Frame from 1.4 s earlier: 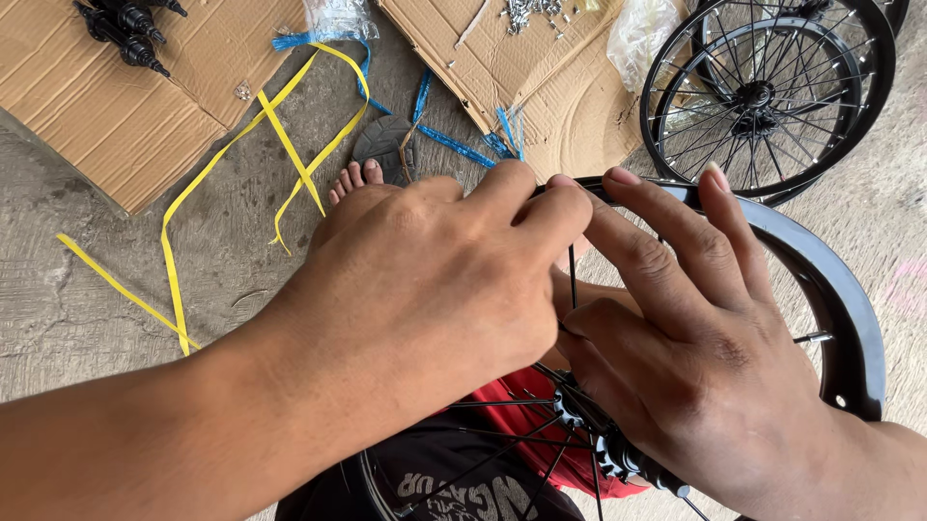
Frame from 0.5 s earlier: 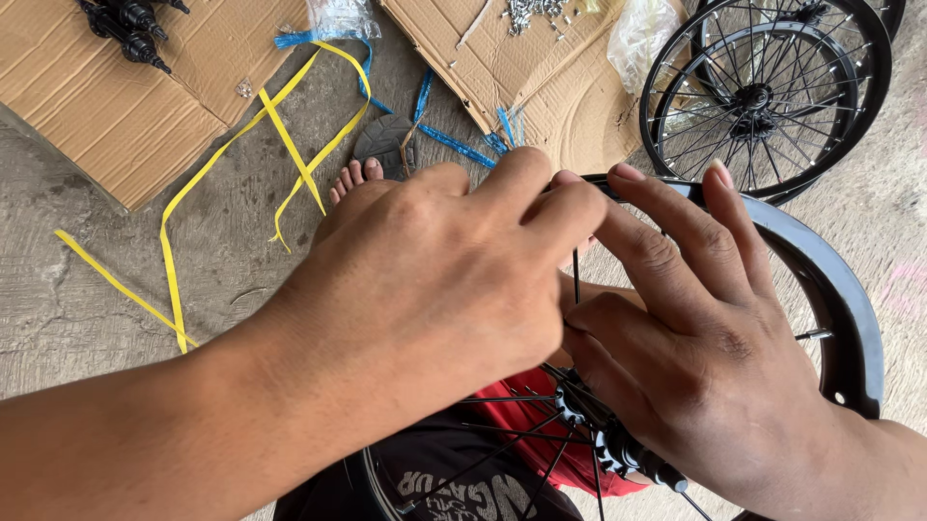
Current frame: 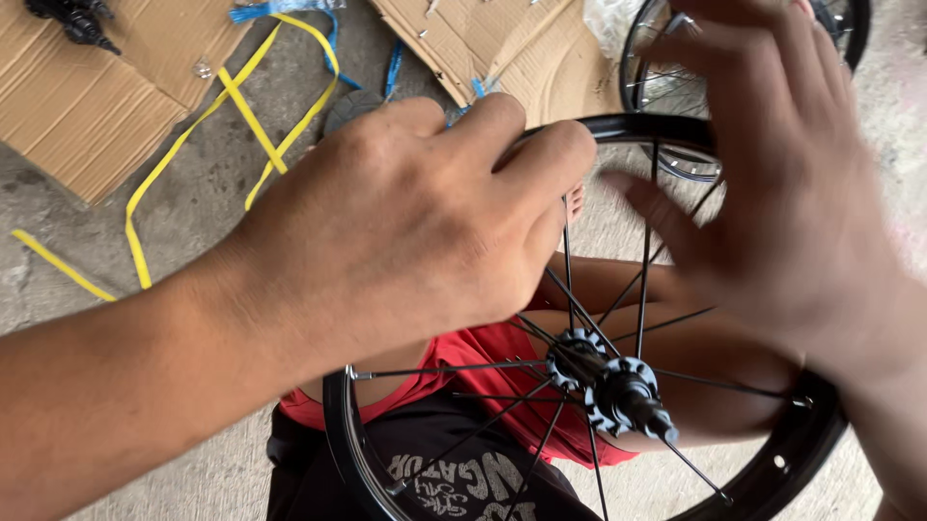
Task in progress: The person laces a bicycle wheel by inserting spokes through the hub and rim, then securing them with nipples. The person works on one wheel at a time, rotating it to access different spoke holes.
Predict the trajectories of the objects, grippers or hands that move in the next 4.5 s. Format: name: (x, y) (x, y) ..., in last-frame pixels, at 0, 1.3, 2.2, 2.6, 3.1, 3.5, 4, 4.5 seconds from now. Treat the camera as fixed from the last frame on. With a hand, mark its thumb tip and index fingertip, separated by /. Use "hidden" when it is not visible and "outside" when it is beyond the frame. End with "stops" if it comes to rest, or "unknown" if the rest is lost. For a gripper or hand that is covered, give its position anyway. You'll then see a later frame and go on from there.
black spoked bicycle wheel: (587, 369) (621, 352) (609, 355) (613, 357) (627, 354) (640, 360) (653, 330) (573, 361)
bunch of loose black spokes: hidden hidden hidden (489, 281) (479, 257) (496, 255) (558, 232) (591, 296)
left hand: (522, 177)/(456, 199) (571, 370)/(586, 348) (542, 359)/(543, 344) (543, 337)/(537, 333) (576, 340)/(581, 299) (575, 350)/(569, 308) (607, 363)/(595, 318) (574, 385)/(595, 345)
right hand: (617, 193)/(647, 85) (715, 155)/(729, 129) (718, 152)/(733, 118) (725, 149)/(746, 106) (766, 155)/(786, 108) (750, 187)/(757, 147) (862, 201)/(875, 154) (772, 323)/(748, 320)

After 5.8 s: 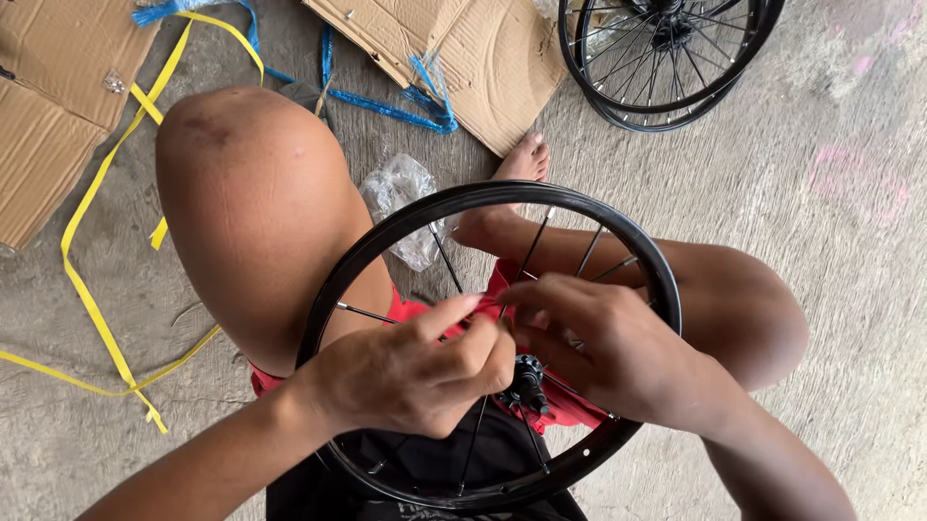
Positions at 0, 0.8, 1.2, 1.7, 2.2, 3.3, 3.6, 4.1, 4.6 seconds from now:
bunch of loose black spokes: hidden (449, 327) (457, 315) (464, 303) (445, 333) (449, 296) (441, 322) hidden hidden
thin black spoke: hidden (480, 310) (536, 293) (554, 304) (576, 304) (574, 304) (559, 298) (522, 271) (515, 270)
thin black spoke: hidden hidden hidden hidden hidden hidden (457, 375) (438, 312) (433, 308)
left hand: (484, 348)/(484, 331) (433, 391)/(390, 326) (500, 358)/(500, 328) (489, 367)/(496, 346) (487, 391)/(492, 367) (478, 343)/(478, 320) (488, 388)/(495, 366) (494, 348)/(507, 335) (480, 340)/(497, 338)
right hand: (524, 346)/(508, 313) (516, 348)/(515, 333) (537, 344)/(543, 325) (542, 352)/(552, 339) (552, 361)/(562, 348) (551, 355)/(559, 346) (542, 349)/(550, 338) (527, 334)/(538, 300) (523, 337)/(534, 307)

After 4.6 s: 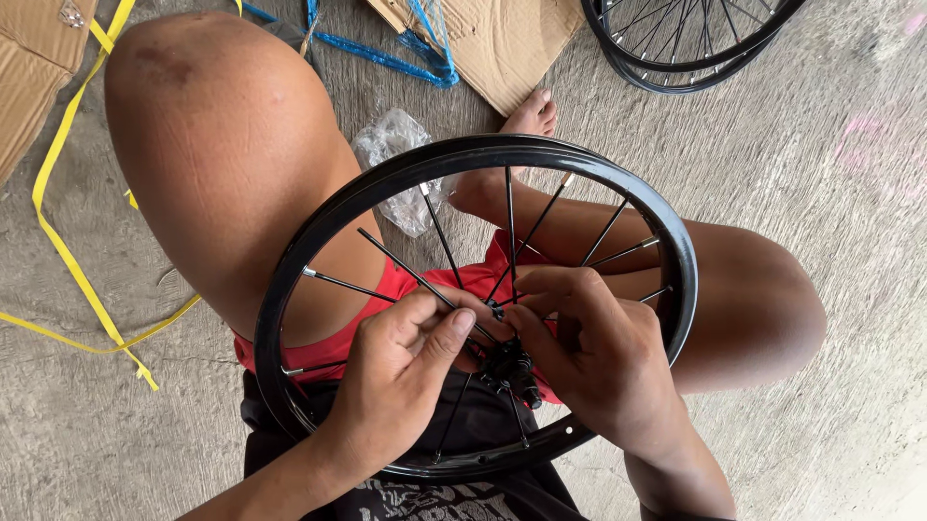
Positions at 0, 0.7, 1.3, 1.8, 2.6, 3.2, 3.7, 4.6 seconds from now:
black spoked bicycle wheel: (478, 313) (477, 312) (479, 310) (482, 310) (473, 309) (465, 319) (462, 334) (485, 320)
thin black spoke: (511, 243) (510, 237) (512, 233) (518, 233) (502, 250) (466, 266) (484, 288) hidden
thin black spoke: (420, 281) (428, 271) (428, 265) (428, 268) (410, 276) (379, 296) (381, 335) (407, 349)
left hand: (469, 317)/(488, 315) (473, 307)/(482, 307) (467, 297)/(477, 301) (459, 293)/(477, 298) (440, 287)/(459, 303) (396, 304)/(432, 308) (407, 335)/(428, 335) (355, 131)/(347, 125)
right hand: (516, 315)/(530, 284) (517, 310)/(530, 281) (514, 306)/(529, 279) (518, 303)/(534, 275) (753, 125)/(728, 110) (577, 51)/(592, 37) outside outside

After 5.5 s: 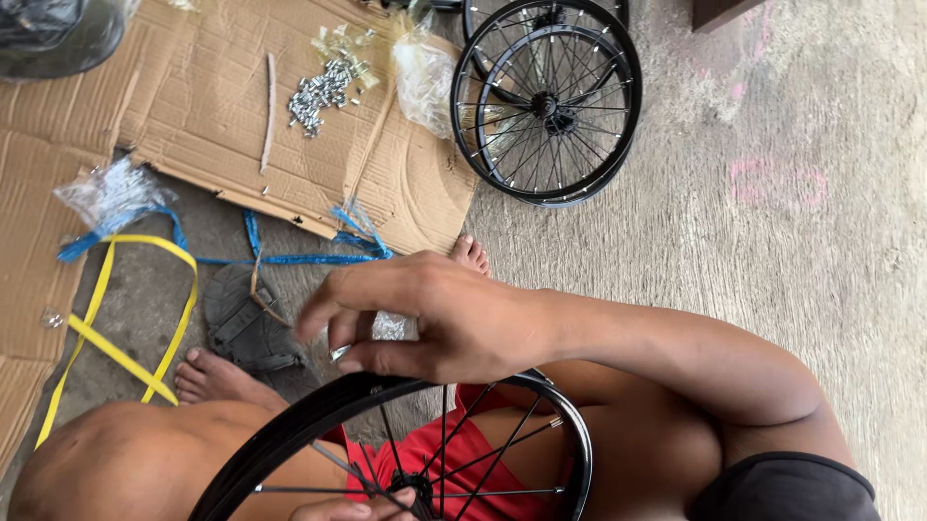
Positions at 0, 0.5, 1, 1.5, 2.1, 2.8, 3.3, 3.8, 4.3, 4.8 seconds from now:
black spoked bicycle wheel: (406, 478) (427, 490) (401, 510) (395, 520) outside (376, 514) (357, 520) (388, 501) (407, 483) (402, 480)
thin black spoke: (391, 441) (413, 427) (426, 416) (432, 416) (425, 418) (386, 464) (339, 484) (387, 448) (417, 418) (366, 410)
thin black spoke: (352, 473) (356, 492) (370, 482) (376, 480) (369, 485) outside outside (278, 505) (308, 463) (299, 472)
small silver spoke nipple: (339, 353) (337, 376) (320, 383) (324, 397) (326, 397) (375, 382) (320, 388) (378, 364) (424, 333) hidden
left hand: (373, 453)/(353, 446) (434, 475)/(402, 469) (445, 464)/(416, 462) (449, 465)/(420, 460) (445, 464)/(413, 459) outside outside outside (352, 500)/(312, 491) (380, 458)/(353, 442)
right hand: (351, 371)/(331, 349) (351, 386)/(332, 382) (338, 383)/(320, 387) (341, 389)/(328, 387) (341, 385)/(333, 385) (242, 462)/(226, 455) (182, 423)/(172, 426) (452, 346)/(465, 370) (509, 343)/(510, 364) (504, 329)/(520, 333)

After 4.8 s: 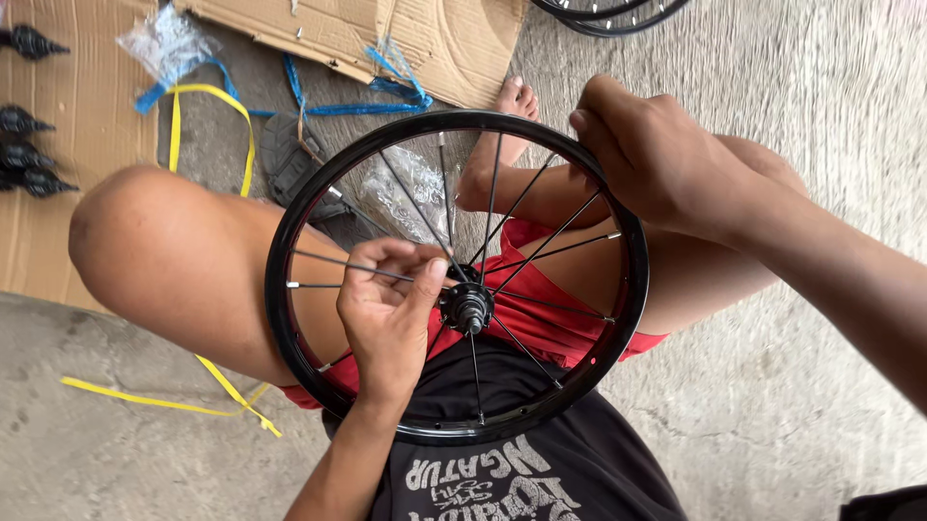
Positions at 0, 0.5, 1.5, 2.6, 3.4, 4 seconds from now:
thin black spoke: (362, 268) (367, 260) (366, 261) (367, 265) (370, 261) (398, 264)
left hand: (437, 263)/(411, 247) (448, 261)/(429, 236) (443, 259)/(425, 242) (446, 260)/(427, 243) (447, 268)/(435, 240) (380, 258)/(436, 243)
right hand: (568, 117)/(589, 126) (497, 340)/(522, 296) (467, 341)/(464, 310) (461, 334)/(468, 267) (485, 341)/(462, 272) (497, 347)/(471, 276)

